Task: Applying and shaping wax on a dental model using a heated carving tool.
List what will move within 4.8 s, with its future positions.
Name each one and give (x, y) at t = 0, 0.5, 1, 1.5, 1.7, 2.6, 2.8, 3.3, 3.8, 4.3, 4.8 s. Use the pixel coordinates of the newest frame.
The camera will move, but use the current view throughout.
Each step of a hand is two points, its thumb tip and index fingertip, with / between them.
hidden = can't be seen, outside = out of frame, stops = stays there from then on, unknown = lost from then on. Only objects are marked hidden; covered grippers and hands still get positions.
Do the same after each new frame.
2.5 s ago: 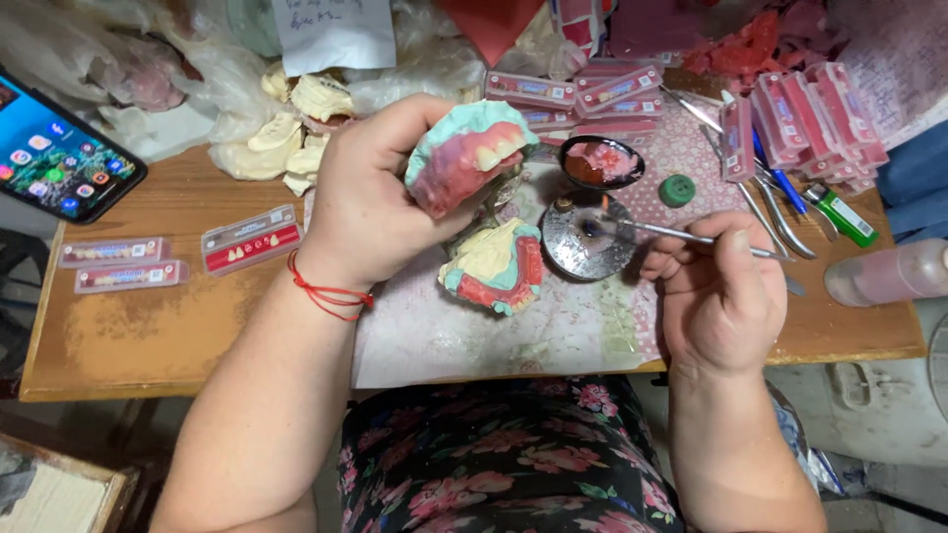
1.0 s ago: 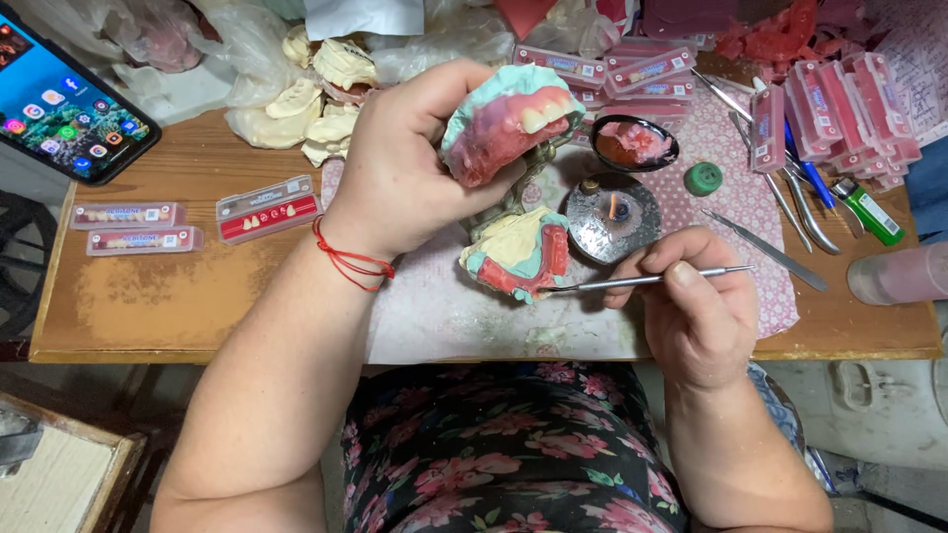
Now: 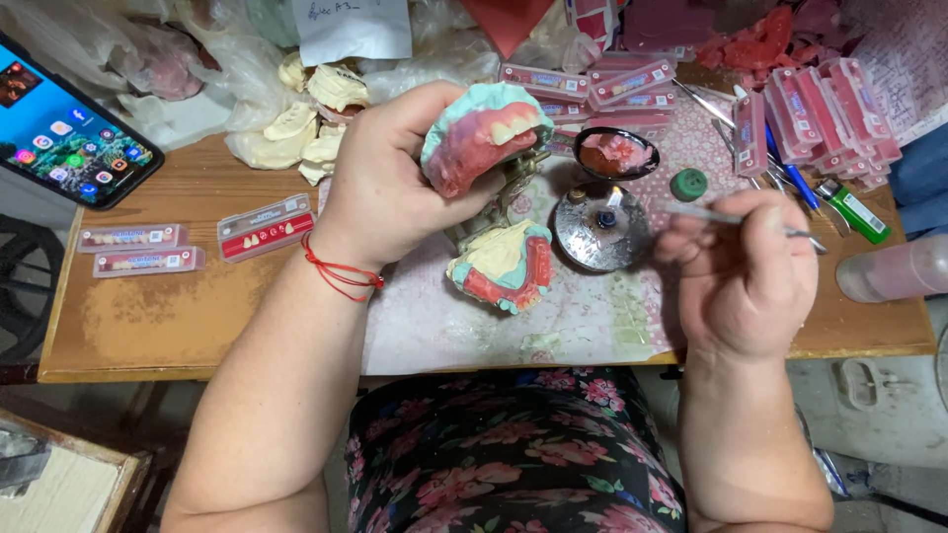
metal wax carving tool: (726, 219) (634, 287) (652, 310) (692, 231) (695, 236) (699, 238) (698, 237) (696, 238) (696, 238) (696, 237) (637, 291)
left hand: (504, 178)/(494, 120) (502, 177)/(491, 122) (502, 178)/(493, 122) (501, 193)/(509, 125) (503, 198)/(517, 134) (508, 194)/(510, 143) (515, 191)/(509, 144) (513, 187)/(506, 147) (505, 195)/(507, 143) stops
right hand: (763, 207)/(719, 211) (662, 273)/(639, 274) (677, 308)/(658, 294) (713, 220)/(693, 222) (713, 223)/(683, 223) (715, 228)/(686, 226) (713, 227)/(687, 228) (710, 228)/(685, 227) (712, 228)/(684, 228) (711, 227)/(685, 227) (661, 279)/(636, 279)

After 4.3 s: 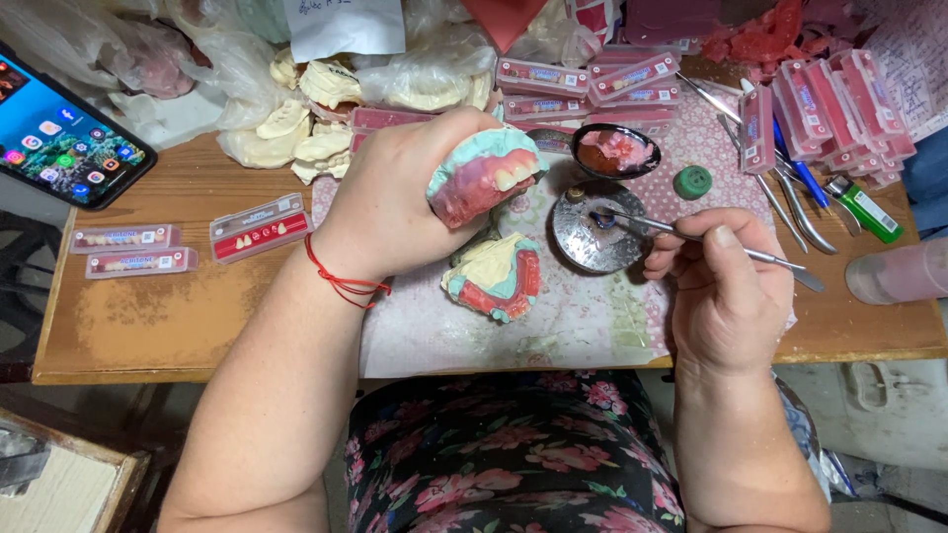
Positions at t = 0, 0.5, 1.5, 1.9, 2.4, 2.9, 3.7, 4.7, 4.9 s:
metal wax carving tool: (699, 238) (637, 295) (622, 297) (620, 301) (625, 307) (626, 318) (628, 328) (624, 334) (621, 337)
left hand: (501, 194)/(500, 144) (500, 193)/(504, 142) (490, 188)/(507, 122) (488, 191)/(506, 122) (491, 187)/(507, 128) stops
right hand: (714, 229)/(687, 228) (662, 283)/(636, 283) (630, 289)/(609, 291) (626, 293)/(606, 294) (636, 300)/(618, 298) (636, 315)/(618, 312) (637, 327)/(619, 323) (633, 334)/(613, 330) (629, 338)/(610, 334)

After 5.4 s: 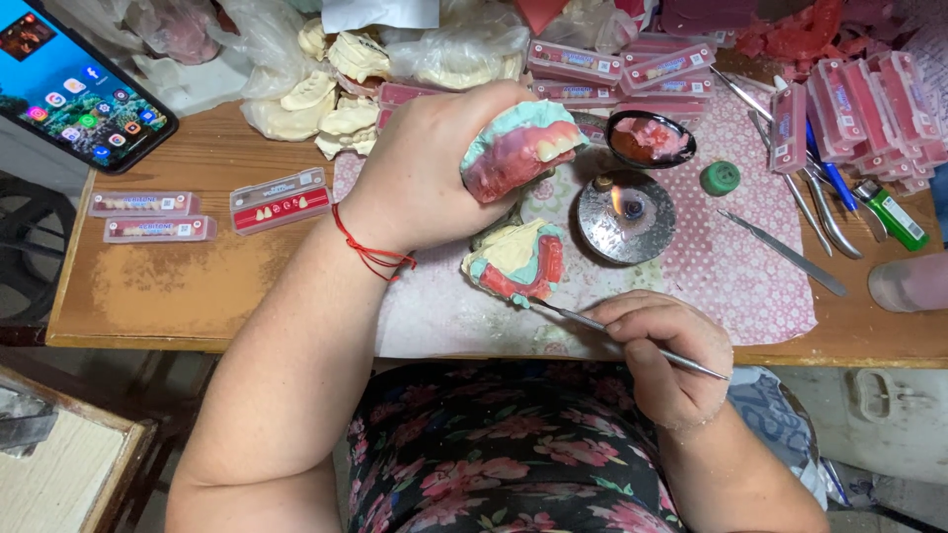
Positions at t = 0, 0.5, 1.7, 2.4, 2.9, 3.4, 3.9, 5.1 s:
metal wax carving tool: (628, 338) (634, 338) (647, 277) (625, 270) (625, 272) (789, 171) (790, 192) (628, 284)
right hand: (637, 340)/(615, 335) (645, 342)/(618, 333) (671, 263)/(660, 262) (637, 261)/(646, 262) (648, 259)/(645, 255) (816, 158)/(826, 168) (806, 180)/(825, 193) (653, 276)/(648, 274)

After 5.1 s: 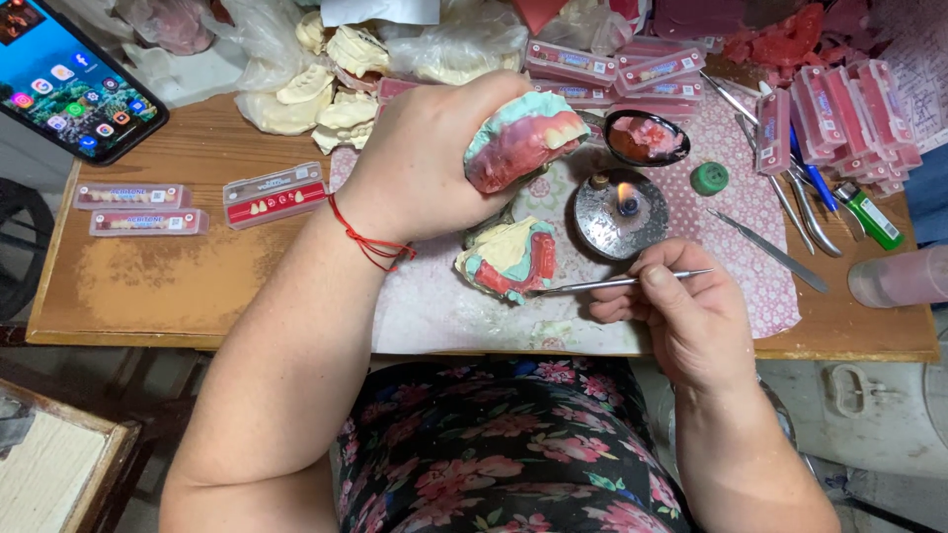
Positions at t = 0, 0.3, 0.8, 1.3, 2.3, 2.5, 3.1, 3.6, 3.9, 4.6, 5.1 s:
dental models on hinged articulator: (514, 197) (513, 198) (511, 199) (513, 196) (503, 205) (523, 228) (506, 287) (512, 288) (517, 294) (494, 289) (479, 290)
metal wax carving tool: (622, 281) (628, 279) (643, 275) (784, 198) (622, 271) (643, 261) (616, 272) (618, 266) (619, 272) (589, 266) (577, 276)
left hand: (520, 170)/(532, 108) (520, 171)/(533, 107) (519, 173)/(529, 113) (499, 180)/(516, 126) (510, 155)/(538, 117) (527, 191)/(547, 120) (514, 256)/(527, 201) (512, 246)/(534, 209) (514, 241)/(535, 211) (486, 250)/(501, 219) (498, 267)/(485, 201)
right hand: (647, 273)/(641, 271) (657, 266)/(650, 265) (684, 263)/(669, 262) (816, 190)/(793, 191) (540, 357)/(612, 314) (570, 364)/(633, 306) (550, 364)/(610, 318) (552, 357)/(611, 317) (546, 360)/(607, 321) (529, 342)/(585, 312) (511, 355)/(570, 322)

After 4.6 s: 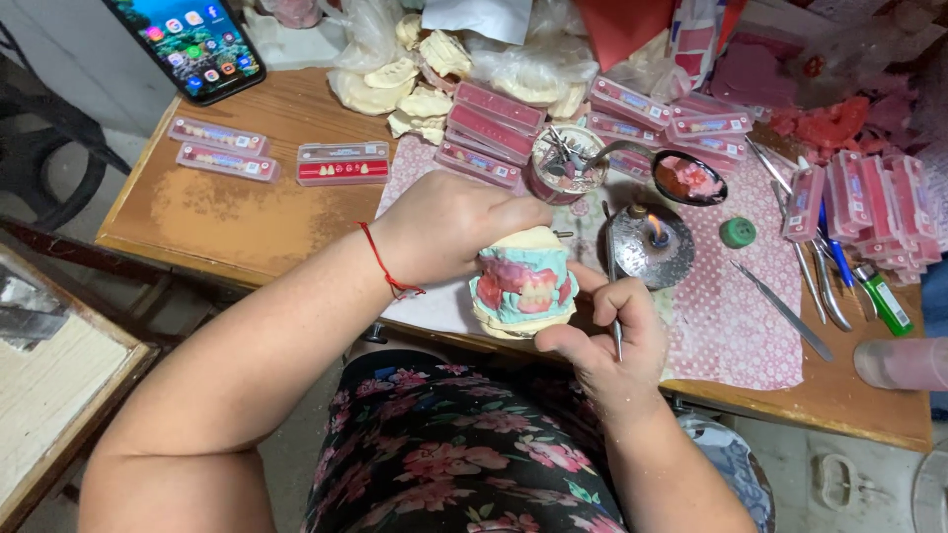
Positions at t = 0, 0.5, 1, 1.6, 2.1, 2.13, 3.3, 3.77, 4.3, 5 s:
dental models on hinged articulator: (523, 281) (509, 278) (513, 234) (499, 228) (502, 220) stops
metal wax carving tool: (612, 281) (598, 288) (581, 263) (629, 304) (602, 260) (597, 256) (558, 275) stops
left hand: (520, 247)/(541, 222) (530, 262)/(530, 203) (546, 201)/(530, 188) (445, 267)/(425, 197) (489, 333)/(449, 252) (488, 334)/(449, 253) (466, 327)/(443, 250) stops
right hand: (542, 339)/(599, 324) (523, 349)/(584, 330) (501, 334)/(548, 321) (605, 341)/(595, 314) (588, 257)/(597, 252) (584, 253)/(589, 248) (545, 276)/(550, 276) (546, 280)/(548, 274) (545, 282)/(546, 276) (547, 273)/(556, 274)

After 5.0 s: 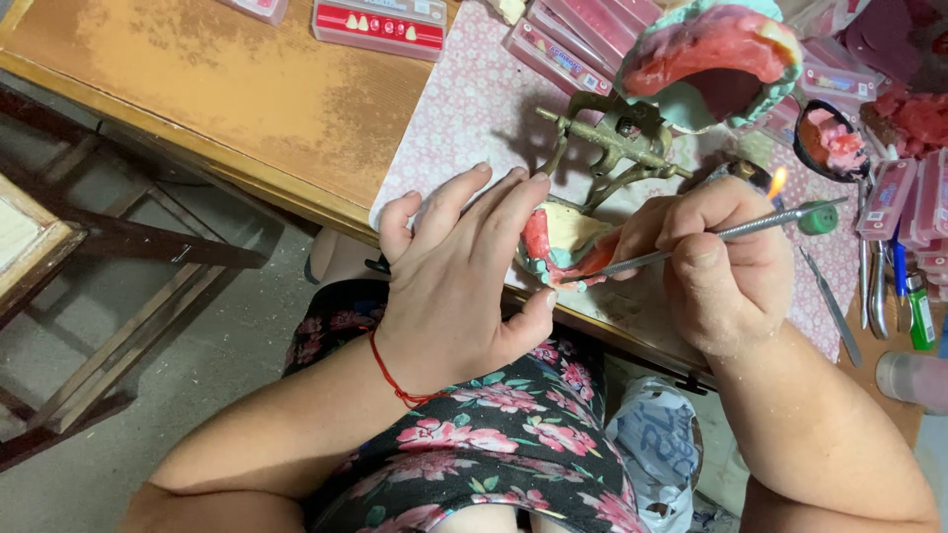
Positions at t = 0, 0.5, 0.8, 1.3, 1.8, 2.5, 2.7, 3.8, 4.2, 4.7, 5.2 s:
dental models on hinged articulator: (624, 151) (622, 152) (622, 152) (626, 154) (644, 230) (646, 258) (646, 258) (643, 251) (635, 254) (645, 229) (605, 221)
metal wax carving tool: (702, 240) (783, 260) (669, 284) (666, 270) (767, 284) (759, 294) (760, 295) (751, 289) (744, 284) (802, 335) (826, 299)
left hand: (542, 290)/(542, 188) (547, 303)/(552, 186) (652, 177)/outside outside/(822, 25) (787, 159)/(800, 166) (762, 244)/(790, 232) (761, 243)/(791, 228) (737, 227)/(780, 208) (709, 236)/(746, 207) (727, 187)/(739, 140) (635, 235)/(699, 114)
right hand: (694, 242)/(681, 241) (676, 316)/(692, 297) (551, 321)/(636, 297) (559, 314)/(634, 290) (625, 320)/(720, 301) (644, 325)/(717, 310) (651, 331)/(720, 312) (672, 320)/(722, 308) (671, 313)/(714, 310) (727, 334)/(765, 318) (828, 316)/(845, 303)

